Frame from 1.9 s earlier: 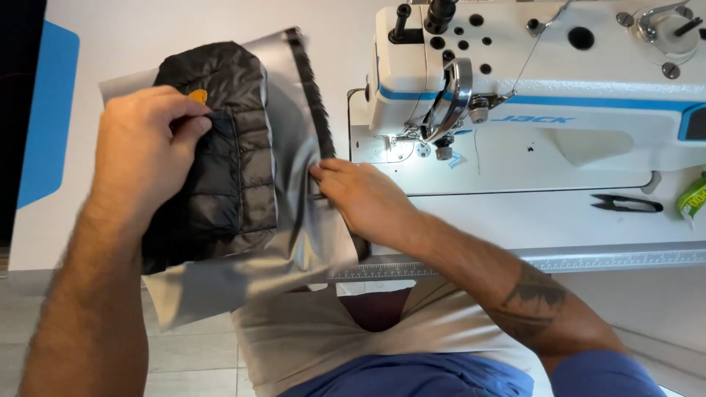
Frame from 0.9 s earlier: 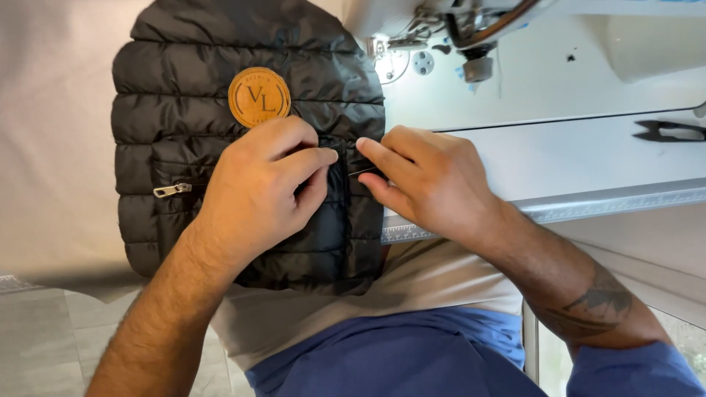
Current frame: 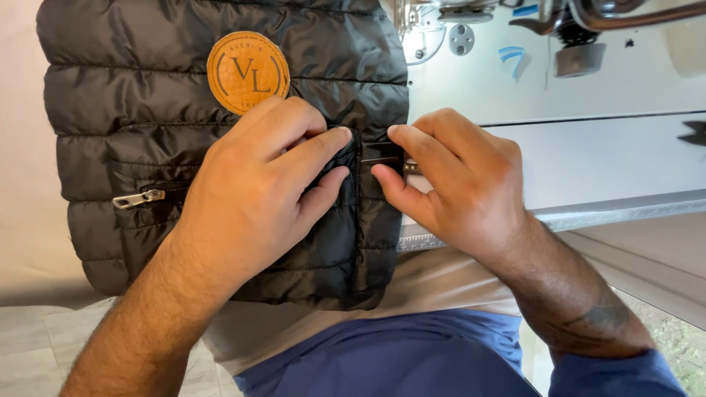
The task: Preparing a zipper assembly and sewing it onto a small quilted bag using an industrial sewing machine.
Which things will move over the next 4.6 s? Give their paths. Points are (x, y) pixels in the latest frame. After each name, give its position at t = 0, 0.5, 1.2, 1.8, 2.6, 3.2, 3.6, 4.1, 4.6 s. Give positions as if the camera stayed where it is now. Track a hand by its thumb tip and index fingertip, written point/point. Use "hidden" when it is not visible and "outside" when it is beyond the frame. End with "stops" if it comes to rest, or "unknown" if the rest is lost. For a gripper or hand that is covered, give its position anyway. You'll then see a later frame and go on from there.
black quilted bag panel: (226, 135) (276, 156) (248, 132) (228, 125) stops
silver-handled thread snips: (404, 161) (630, 92) (646, 70) stops
black thread snips: (696, 133) (696, 133) (497, 188) (398, 158) (399, 161) (396, 160) stops
left hand: (341, 157)/(343, 134) (338, 158)/(359, 147) (346, 155)/(356, 139) (339, 148)/(334, 141) (337, 146)/(334, 138) (339, 142)/(331, 142) (339, 143)/(329, 144) (338, 143)/(336, 135) (333, 138)/(342, 126)
right hand: (375, 162)/(395, 134) (593, 93)/(668, 51) (508, 180)/(507, 182) (379, 146)/(375, 119) (374, 151)/(378, 116) (371, 147)/(377, 118) (372, 147)/(373, 121) (372, 148)/(375, 123) (376, 143)/(379, 128)

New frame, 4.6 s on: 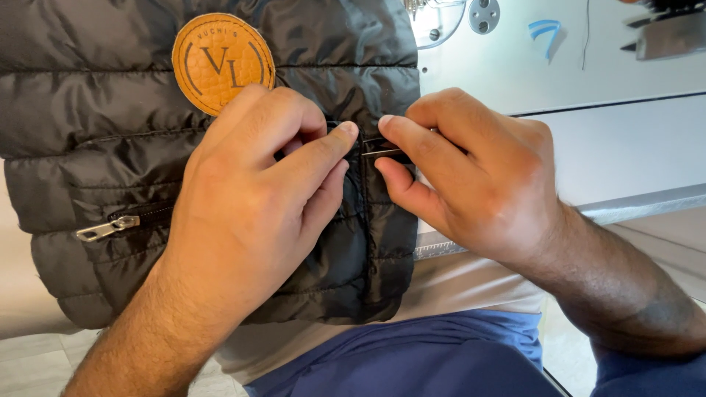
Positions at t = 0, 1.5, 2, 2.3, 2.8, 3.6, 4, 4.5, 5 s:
black thread snips: (399, 148) (390, 146) (384, 151) (385, 152) (388, 152) (376, 153) (388, 149) stops
left hand: (336, 140)/(346, 125) (343, 138)/(328, 155) (340, 143)/(333, 147) (348, 145)/(333, 149) (346, 142)/(333, 149) (348, 158)/(333, 145) (344, 154)/(336, 144) (333, 148)/(337, 145) (334, 148)/(338, 143)
right hand: (385, 140)/(388, 123) (372, 146)/(377, 130) (373, 158)/(382, 133) (376, 160)/(382, 133) (375, 157)/(382, 133) (375, 156)/(387, 146) (379, 150)/(389, 133) (378, 156)/(389, 133) (379, 161)/(392, 138)

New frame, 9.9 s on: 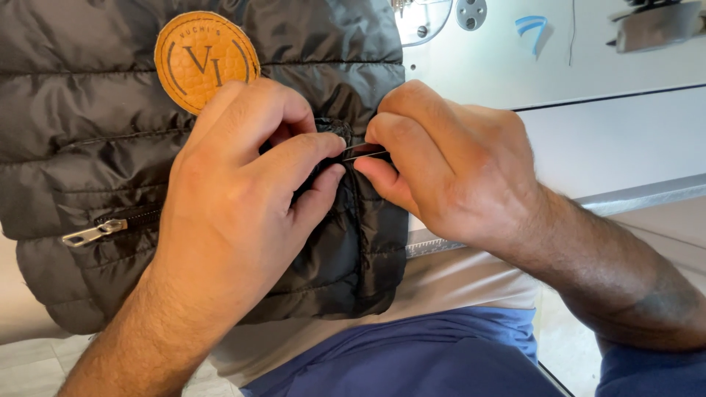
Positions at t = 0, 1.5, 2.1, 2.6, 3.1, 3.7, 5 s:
black quilted bag panel: (199, 131) (198, 131) (198, 131) (198, 131) (197, 131) (197, 131) (225, 120)
black thread snips: (375, 151) (383, 148) (382, 147) (381, 147) (379, 146) (375, 150) (486, 251)
left hand: (334, 149)/(333, 143) (340, 156)/(332, 143) (339, 155)/(334, 144) (340, 155)/(331, 143) (331, 145)/(335, 142) (329, 145)/(333, 143) (355, 163)/(360, 141)
right hand: (361, 153)/(379, 134) (372, 151)/(377, 125) (367, 154)/(377, 127) (369, 152)/(380, 131) (370, 141)/(380, 132) (363, 146)/(375, 134) (446, 254)/(465, 217)

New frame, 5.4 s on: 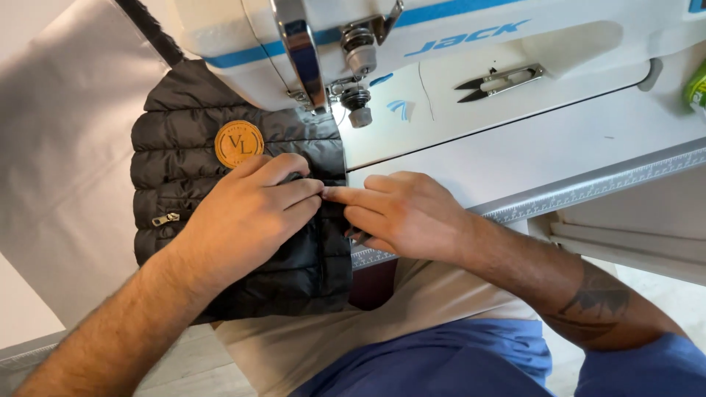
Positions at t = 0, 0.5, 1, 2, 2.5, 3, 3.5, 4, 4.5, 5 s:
black thread snips: (355, 234) (357, 232) (354, 229) (410, 121) (440, 63) stops
small light-blue label: (398, 109) (398, 109) (398, 109) (398, 109) (399, 114) (323, 180) (313, 182) stops
left hand: (319, 208)/(313, 199) (331, 198)/(315, 212) (326, 198)/(317, 210) (285, 226)/(282, 198) (266, 222)/(249, 191) (280, 201)/(279, 175) (306, 188)/(302, 179) (305, 183)/(301, 177) (290, 198)/(288, 179) (287, 189)/(289, 185)
right hand: (367, 232)/(358, 218) (355, 224)/(364, 219) (360, 234)/(361, 217) (419, 100)/(407, 70) (397, 113)/(393, 117) (330, 181)/(322, 169) (324, 181)/(310, 169) (321, 175)/(318, 165) (323, 170)/(318, 167) (319, 167)/(312, 167)

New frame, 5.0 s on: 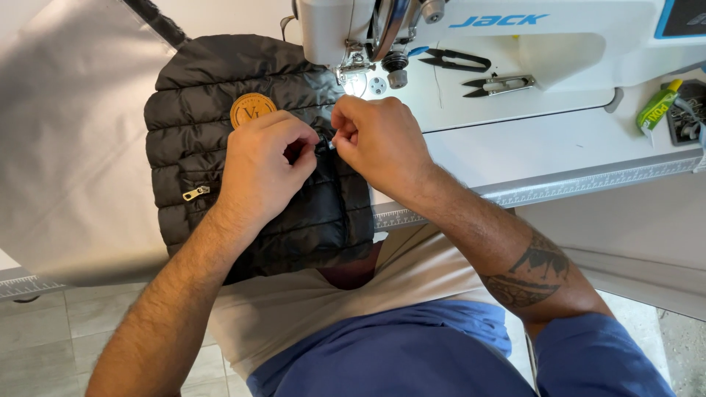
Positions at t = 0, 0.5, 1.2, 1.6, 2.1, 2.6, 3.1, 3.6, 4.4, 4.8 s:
black quilted bag panel: (259, 160) (258, 162) (259, 162) (257, 159) (256, 156) (256, 154) (249, 162) (255, 167) (267, 134) (266, 133)
left hand: (310, 149)/(313, 144) (304, 142)/(315, 147) (307, 143)/(319, 147) (307, 150)/(319, 149) (306, 148)/(318, 149) (304, 139)/(317, 137) (180, 311)/(186, 285) (322, 155)/(312, 160) (313, 131)/(320, 142) (324, 132)/(320, 144)
right hand: (341, 133)/(336, 131) (338, 133)/(332, 131) (336, 143)/(339, 144) (347, 144)/(349, 145) (337, 139)/(342, 144) (337, 139)/(338, 140) (385, 117)/(376, 124) (347, 156)/(340, 151) (350, 149)/(344, 148) (349, 149)/(339, 150)

